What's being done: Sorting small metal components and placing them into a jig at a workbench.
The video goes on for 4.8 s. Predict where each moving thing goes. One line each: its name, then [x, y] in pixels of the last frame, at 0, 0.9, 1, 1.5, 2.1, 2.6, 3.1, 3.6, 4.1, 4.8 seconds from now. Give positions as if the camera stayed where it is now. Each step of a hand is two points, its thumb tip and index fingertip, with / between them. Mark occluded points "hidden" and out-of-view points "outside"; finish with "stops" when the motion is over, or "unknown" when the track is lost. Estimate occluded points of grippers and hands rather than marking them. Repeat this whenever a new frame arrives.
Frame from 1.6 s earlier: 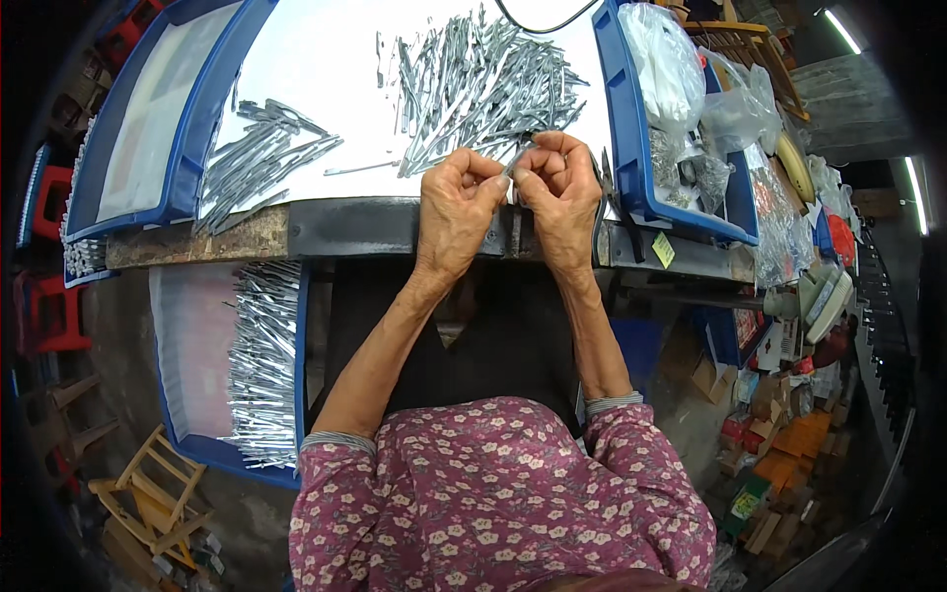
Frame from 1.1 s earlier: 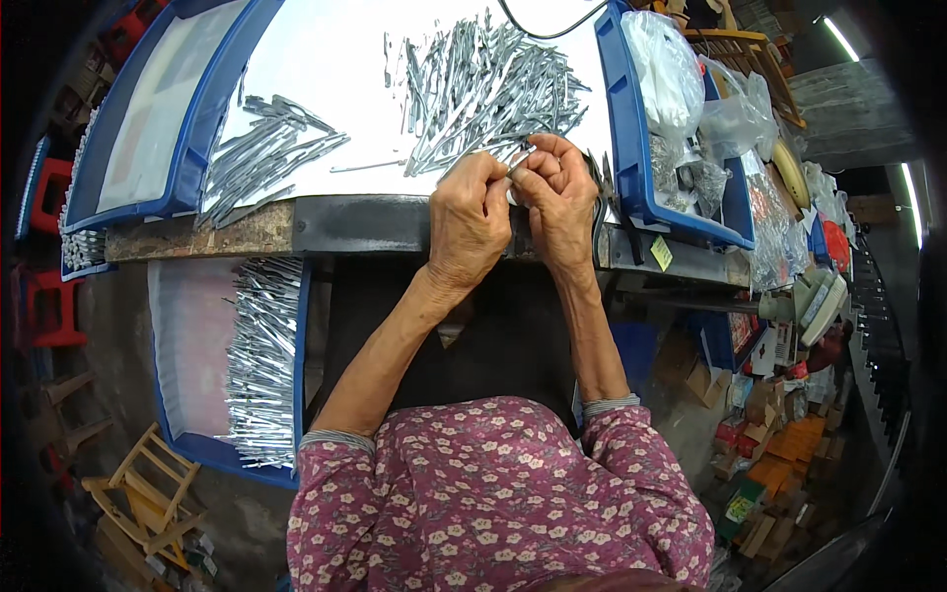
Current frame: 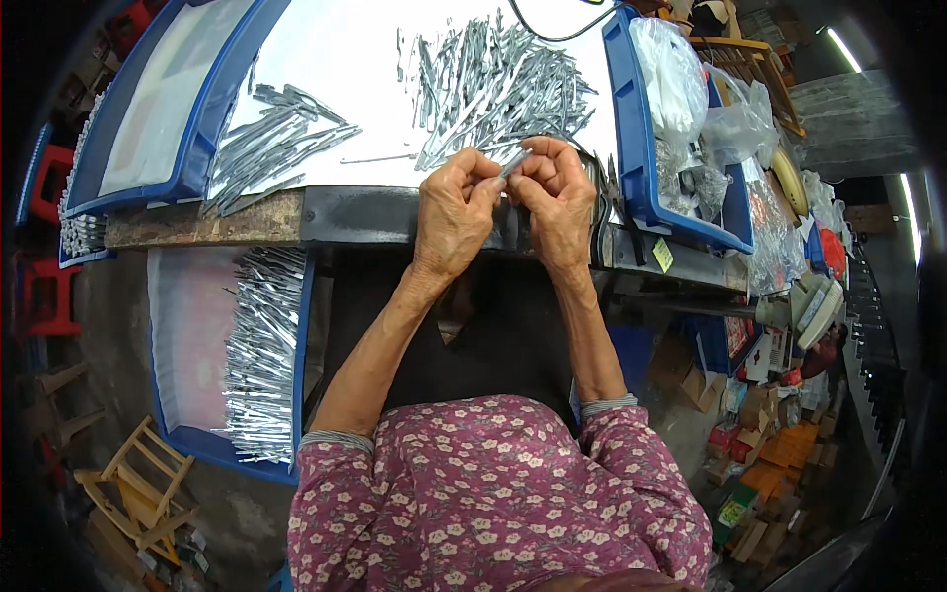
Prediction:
thin silver metal strip: [512, 164] [500, 167] [497, 169] [483, 180] [481, 182] [484, 181] stops
left hand: [498, 179]/[496, 182] [484, 182]/[485, 183] [478, 181]/[483, 186] [473, 194]/[473, 184] [470, 195]/[476, 187] [472, 197]/[477, 188] [471, 194]/[476, 188] [478, 188]/[479, 180] stops
right hand: [517, 174]/[528, 148] [505, 174]/[509, 147] [509, 165]/[503, 149] [502, 151]/[491, 161] [555, 168]/[545, 165] [581, 174]/[580, 167] [563, 168]/[570, 164] [572, 169]/[575, 168] [503, 191]/[508, 176] [501, 188]/[508, 174]

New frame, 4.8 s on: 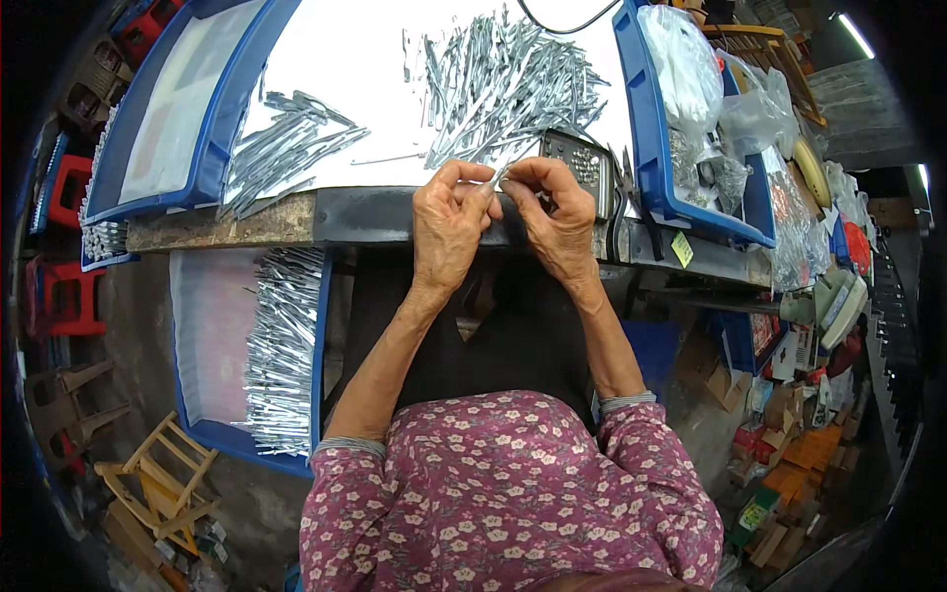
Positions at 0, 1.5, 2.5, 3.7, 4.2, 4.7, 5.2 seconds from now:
thin silver metal strip: [497, 175] [470, 156] [469, 159] hidden hidden hidden hidden
thin silver metal strip: hidden hidden hidden hidden [407, 89] [474, 147] [494, 167]
left hand: [491, 185]/[493, 181] [460, 167]/[464, 163] [462, 169]/[468, 168] [335, 149]/[341, 137] [388, 108]/[389, 107] [456, 149]/[461, 150] [485, 181]/[487, 175]
right hand: [510, 184]/[516, 170] [482, 149]/[482, 134] [479, 147]/[488, 122] [542, 151]/[549, 129] [601, 187]/[602, 176] [582, 179]/[585, 174] [581, 177]/[587, 172]

